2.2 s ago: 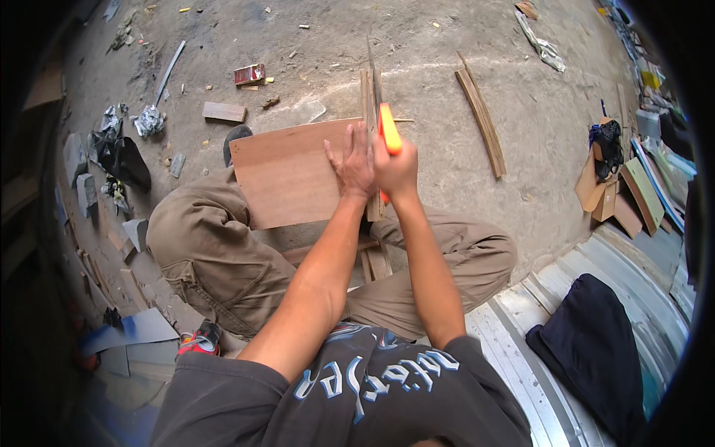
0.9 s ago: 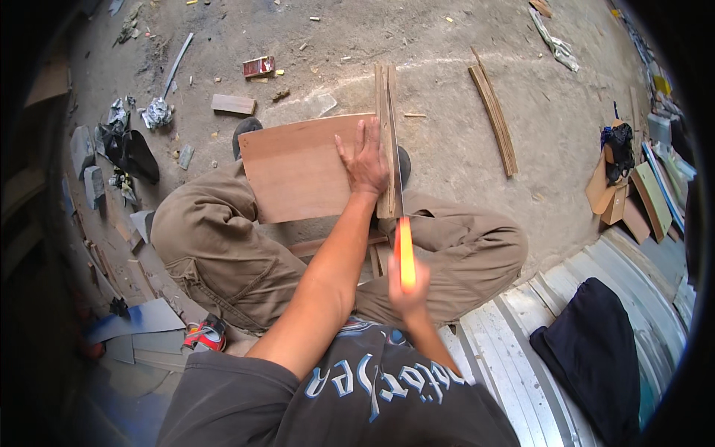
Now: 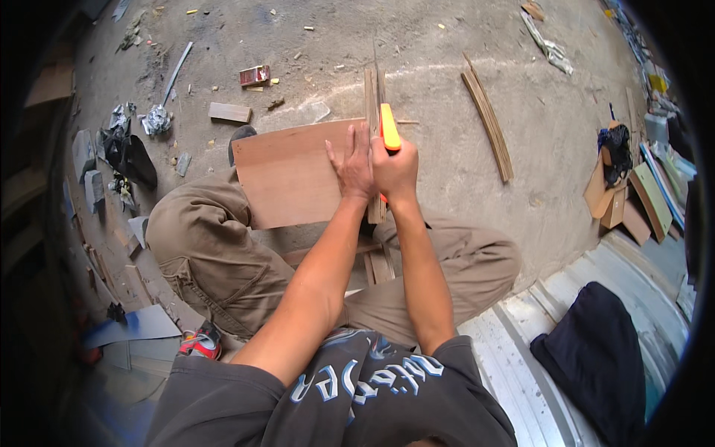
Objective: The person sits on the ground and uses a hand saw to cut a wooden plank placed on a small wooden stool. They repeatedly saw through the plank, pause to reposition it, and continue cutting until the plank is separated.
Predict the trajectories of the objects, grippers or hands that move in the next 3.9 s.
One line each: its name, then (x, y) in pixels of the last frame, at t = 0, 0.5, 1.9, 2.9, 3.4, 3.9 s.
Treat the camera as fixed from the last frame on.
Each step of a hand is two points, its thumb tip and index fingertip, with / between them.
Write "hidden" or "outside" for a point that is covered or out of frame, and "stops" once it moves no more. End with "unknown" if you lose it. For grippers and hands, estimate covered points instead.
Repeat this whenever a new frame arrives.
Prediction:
hand saw with orange-yellow handle: (384, 107) (387, 111) (388, 232) (387, 233) (389, 195) (382, 211)
right hand: (374, 142)/(376, 159) (375, 138)/(378, 151) (378, 274)/(377, 279) (376, 282)/(379, 288) (378, 238)/(383, 247) (372, 254)/(377, 260)

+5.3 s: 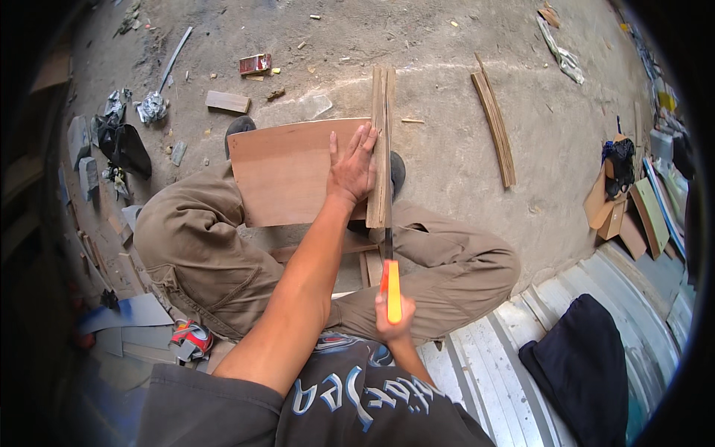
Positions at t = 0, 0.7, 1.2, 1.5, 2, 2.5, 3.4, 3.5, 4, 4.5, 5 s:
hand saw with orange-yellow handle: (390, 244) (397, 172) (396, 141) (397, 147) (400, 130) (402, 121) (398, 195) (401, 120) (401, 134) (444, 200) (399, 151)
narrow grooved wooden plank: (382, 146) (386, 149) (382, 143) (383, 147) (384, 145) (385, 145) (384, 147) (385, 146) (386, 148) (422, 199) (365, 146)
left hand: (373, 160)/(374, 127) (377, 164)/(381, 133) (379, 147)/(378, 127) (378, 153)/(380, 122) (378, 151)/(381, 121) (380, 153)/(382, 123) (376, 154)/(378, 122) (380, 153)/(383, 121) (380, 154)/(383, 122) (389, 154)/(392, 129) (370, 130)/(367, 145)
right hand: (377, 294)/(380, 302) (380, 222)/(386, 234) (380, 181)/(383, 193) (381, 189)/(385, 204) (384, 179)/(386, 192) (386, 161)/(388, 175) (382, 244)/(385, 254) (386, 162)/(388, 176) (386, 173)/(387, 187) (425, 235)/(423, 253) (402, 178)/(399, 200)

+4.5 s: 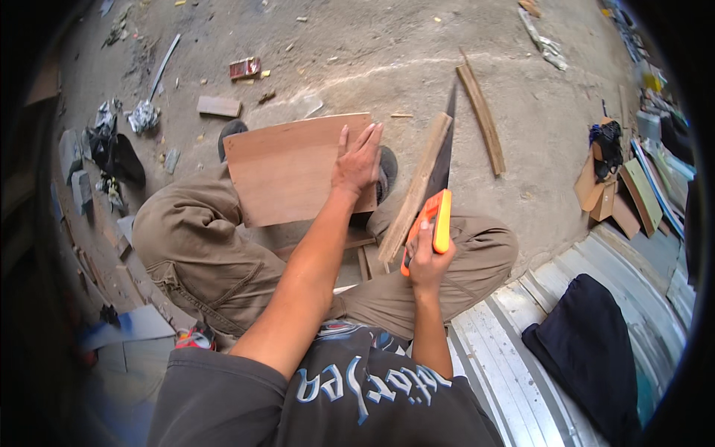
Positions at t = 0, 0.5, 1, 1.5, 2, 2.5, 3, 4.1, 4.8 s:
hand saw with orange-yellow handle: (438, 188) (395, 140) (455, 32) (455, 110) (404, 103) (408, 136) (423, 105) (406, 163) (396, 195)
narrow grooved wooden plank: (417, 188) (359, 141) (355, 167) (361, 174) (352, 193) (357, 218) (365, 167) (364, 145) (371, 144)
left hand: (381, 148)/(382, 124) (363, 125)/(360, 140) (345, 189)/(334, 193) (364, 166)/(362, 176) (351, 148)/(355, 129) (347, 170)/(362, 143) (370, 102)/(365, 97) (360, 153)/(352, 121) (366, 151)/(362, 118)
right hand: (422, 222)/(421, 240) (398, 166)/(396, 188) (445, 46)/(431, 76) (407, 138)/(412, 113) (374, 167)/(372, 144) (378, 194)/(370, 171) (399, 156)/(405, 142) (391, 195)/(397, 188) (388, 239)/(395, 231)

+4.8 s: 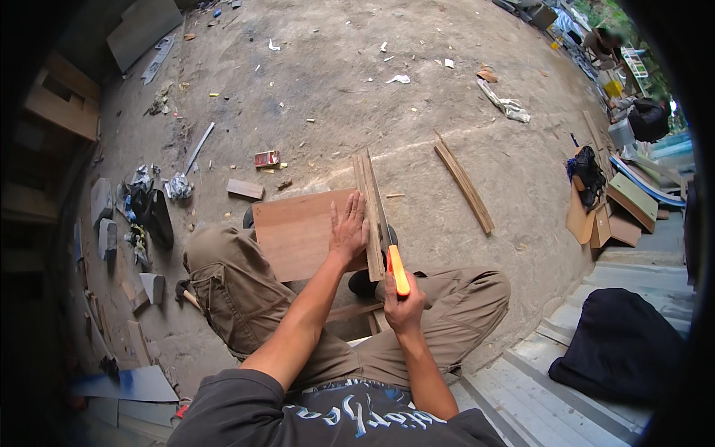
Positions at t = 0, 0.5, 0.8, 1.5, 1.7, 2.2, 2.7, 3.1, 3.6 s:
hand saw with orange-yellow handle: (390, 240) (382, 230) (386, 261) (381, 225) (380, 207) (378, 208) (391, 255) (382, 221) (382, 227)
right hand: (388, 277)/(395, 273) (382, 262)/(388, 259) (384, 290)/(390, 286) (380, 263)/(385, 259) (376, 232)/(382, 230) (374, 234)/(381, 235) (388, 287)/(396, 281) (383, 257)/(389, 257) (381, 261)/(387, 264)

